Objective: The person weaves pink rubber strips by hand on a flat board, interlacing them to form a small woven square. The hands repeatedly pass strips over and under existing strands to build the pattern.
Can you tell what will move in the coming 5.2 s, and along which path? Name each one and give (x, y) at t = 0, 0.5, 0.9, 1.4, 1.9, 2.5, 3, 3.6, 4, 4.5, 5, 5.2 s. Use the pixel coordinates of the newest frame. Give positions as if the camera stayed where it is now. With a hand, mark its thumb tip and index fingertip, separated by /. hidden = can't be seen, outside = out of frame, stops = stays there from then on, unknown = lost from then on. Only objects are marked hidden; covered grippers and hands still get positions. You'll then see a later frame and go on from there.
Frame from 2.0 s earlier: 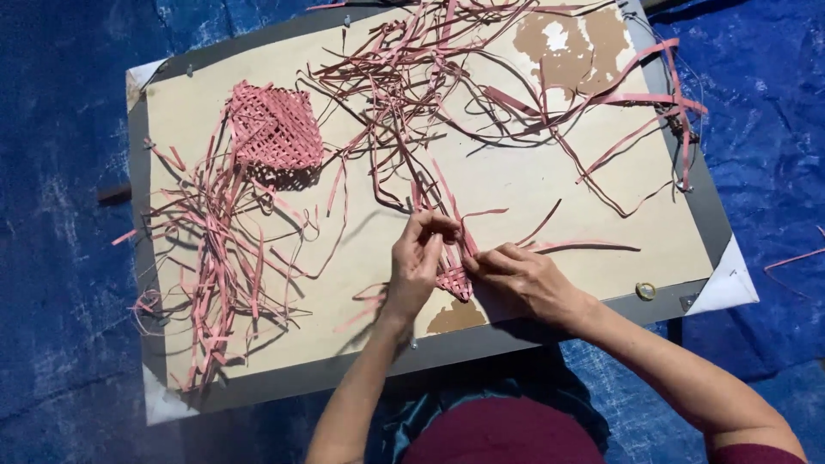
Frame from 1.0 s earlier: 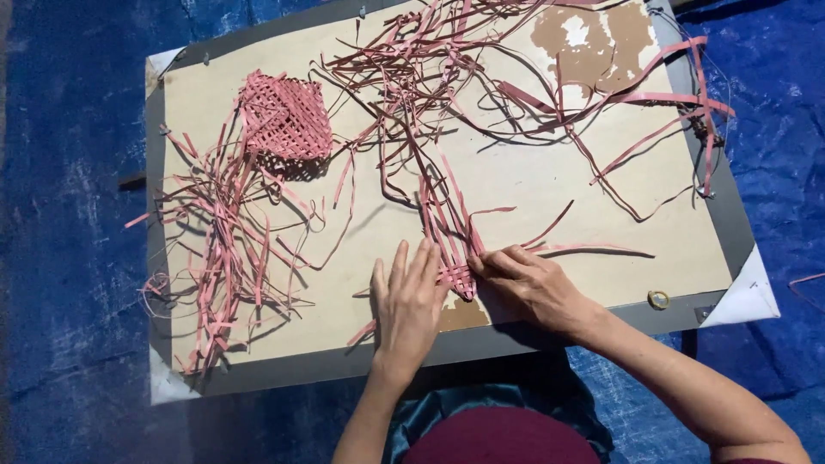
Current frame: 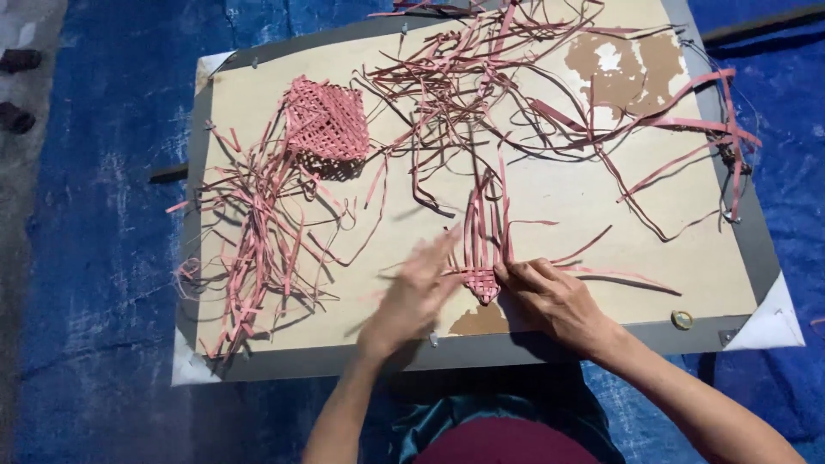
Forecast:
tied bundle of pink strips: (260, 232) (254, 232) (262, 214) (265, 228) stops
left hand: (464, 282)/(467, 230) (302, 237)/(302, 236) (283, 230)/(275, 210) (507, 290)/(510, 284) (456, 280)/(452, 265) (470, 254)/(463, 232) (467, 259)/(474, 257) (492, 273)/(475, 250) (492, 276)/(468, 262) (494, 275)/(488, 256) (499, 273)/(483, 261) (490, 261)/(481, 262)
right hand: (517, 282)/(496, 271) (519, 284)/(495, 271) (516, 281)/(496, 270) (531, 278)/(512, 263) (537, 264)/(531, 272) (517, 259)/(513, 266) (522, 252)/(532, 272) (520, 260)/(541, 277) (524, 270)/(551, 283) (529, 275)/(558, 279) (520, 250)/(512, 271) (534, 248)/(521, 246)

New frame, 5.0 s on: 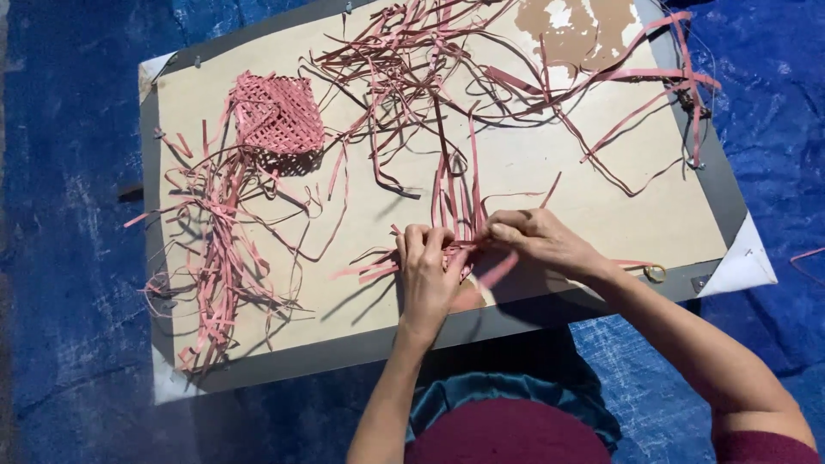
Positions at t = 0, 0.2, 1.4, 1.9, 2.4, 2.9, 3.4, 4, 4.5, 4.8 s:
small pink weaving with loose strip ends: (460, 259) (464, 259) (456, 252) (455, 253) (452, 254) (454, 258) (457, 259) (474, 253) stops
left hand: (469, 251)/(451, 241) (458, 241)/(449, 243) (446, 236)/(443, 240) (441, 233)/(445, 240) (445, 238)/(443, 238) (460, 262)/(444, 241) (463, 263)/(443, 253) (470, 261)/(483, 234) (468, 234)/(471, 234) (465, 231)/(468, 231)
right hand: (482, 226)/(479, 248) (497, 222)/(484, 221) (466, 245)/(450, 210) (467, 251)/(458, 246) (469, 252)/(452, 245) (470, 252)/(461, 231) (469, 259)/(467, 242) (515, 245)/(503, 235) (514, 244)/(488, 233) (506, 236)/(487, 202)

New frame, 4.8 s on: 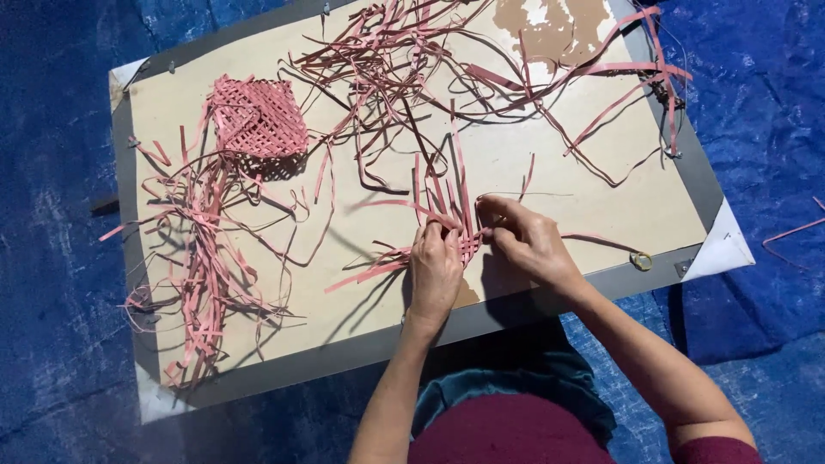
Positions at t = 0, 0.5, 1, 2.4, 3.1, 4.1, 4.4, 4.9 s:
left hand: (454, 229)/(458, 228) (455, 226)/(458, 225) (449, 228)/(455, 225) (461, 238)/(463, 236) (461, 246)/(464, 235) (478, 258)/(466, 225) (478, 254)/(468, 223) (479, 247)/(474, 226)
right hand: (496, 231)/(475, 199) (486, 235)/(465, 206) (481, 232)/(466, 213) (478, 253)/(472, 252) (481, 244)/(478, 231) (489, 243)/(486, 240) (494, 248)/(490, 243) (519, 243)/(508, 233)

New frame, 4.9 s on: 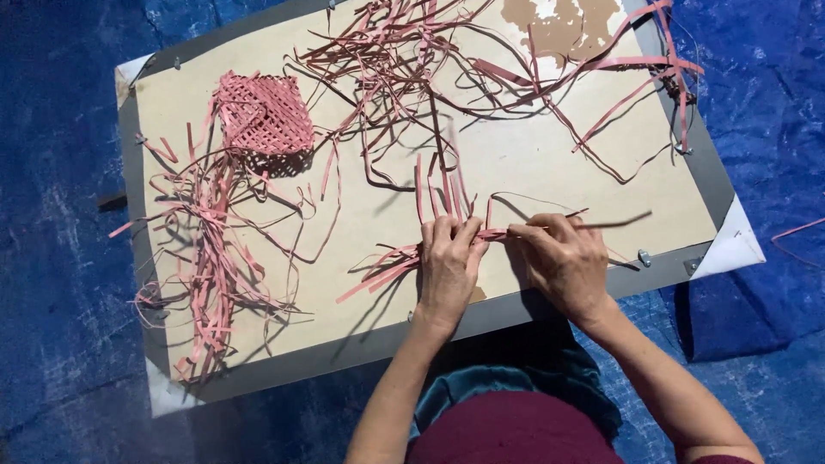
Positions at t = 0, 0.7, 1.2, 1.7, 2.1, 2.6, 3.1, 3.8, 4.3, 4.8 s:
left hand: (485, 244)/(480, 224) (473, 231)/(473, 231) (473, 232)/(473, 226) (470, 233)/(482, 234) (483, 236)/(476, 233) (482, 231)/(476, 230) (455, 221)/(468, 213) (488, 235)/(478, 230) (476, 229)/(475, 226) (475, 229)/(470, 226)
right hand: (525, 241)/(515, 231) (522, 235)/(521, 231) (550, 249)/(530, 248) (523, 269)/(501, 274) (506, 240)/(501, 247) (503, 243)/(488, 237) (512, 241)/(496, 232) (507, 232)/(498, 225) (496, 221)/(496, 200) (483, 232)/(488, 219)

